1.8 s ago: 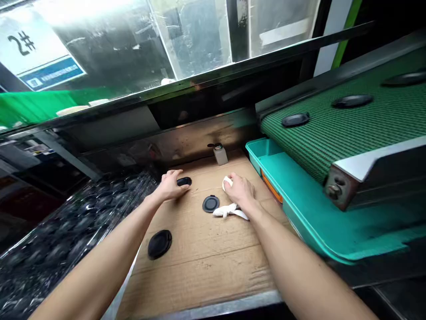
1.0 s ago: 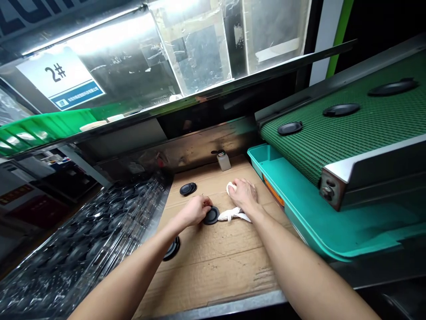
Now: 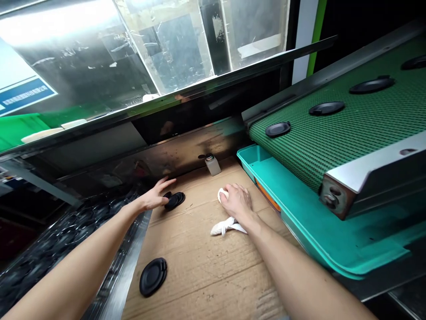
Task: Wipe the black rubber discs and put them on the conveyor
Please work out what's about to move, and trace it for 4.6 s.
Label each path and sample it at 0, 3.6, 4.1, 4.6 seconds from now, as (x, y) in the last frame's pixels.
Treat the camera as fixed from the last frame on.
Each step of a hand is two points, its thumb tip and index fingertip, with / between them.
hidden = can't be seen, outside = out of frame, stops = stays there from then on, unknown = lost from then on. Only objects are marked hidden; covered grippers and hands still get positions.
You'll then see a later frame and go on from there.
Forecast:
black rubber disc: (171, 202) outside outside hidden
white half-round sponge: (222, 194) (231, 200) stops
left hand: (165, 200)/(175, 181) outside outside outside
right hand: (223, 193)/(225, 193) outside unknown

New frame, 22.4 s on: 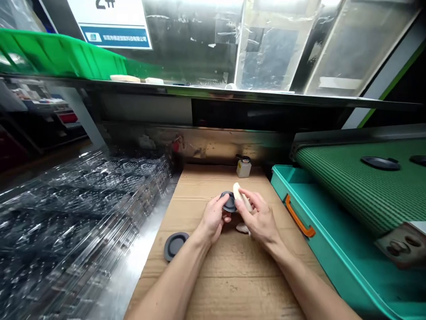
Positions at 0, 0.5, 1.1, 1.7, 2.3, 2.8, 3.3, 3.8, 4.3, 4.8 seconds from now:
black rubber disc: (229, 202) (219, 201) (225, 202) (224, 203) (226, 205) (230, 206) (230, 207) (228, 204) (223, 202) (222, 199)
white half-round sponge: (240, 196) (225, 194) (234, 191) (237, 204) (237, 207) (239, 205) (240, 196) (243, 196) (258, 199) (262, 201)
left hand: (231, 195)/(232, 198) (220, 194)/(234, 192) (220, 196)/(229, 193) (219, 196)/(227, 193) (223, 196)/(233, 196) (227, 196)/(236, 197) (225, 198)/(234, 196) (221, 197)/(229, 196) (214, 196)/(223, 194) (215, 193)/(222, 190)
right hand: (240, 201)/(239, 189) (223, 205)/(222, 195) (231, 206)/(229, 199) (232, 212)/(235, 197) (238, 202)/(236, 201) (240, 202)/(236, 199) (238, 198)/(237, 196) (244, 195)/(243, 192) (264, 197)/(265, 196) (247, 229)/(250, 225)

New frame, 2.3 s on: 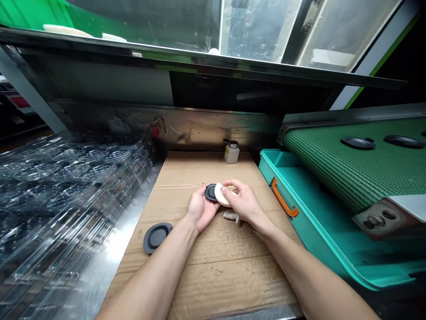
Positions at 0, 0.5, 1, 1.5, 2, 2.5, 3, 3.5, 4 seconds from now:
white half-round sponge: (222, 195) (225, 193) (226, 183) (229, 183) (245, 185) stops
white knotted cloth: (232, 216) (232, 216) (232, 216) (232, 216) (232, 216) (234, 212) (236, 212) (243, 217) (243, 217)
left hand: (208, 184)/(219, 184) (213, 184)/(222, 185) (211, 186)/(220, 184) (206, 186)/(215, 184) (199, 185)/(209, 182) (199, 181)/(207, 178) (197, 183)/(208, 180) (228, 198)/(209, 171) (230, 197)/(211, 171)
right hand: (223, 189)/(222, 189) (226, 189)/(222, 186) (224, 185)/(224, 183) (230, 182)/(230, 180) (251, 183)/(253, 183) (233, 216)/(237, 212) (230, 219)/(234, 213) (241, 189)/(245, 181) (245, 189)/(244, 179)

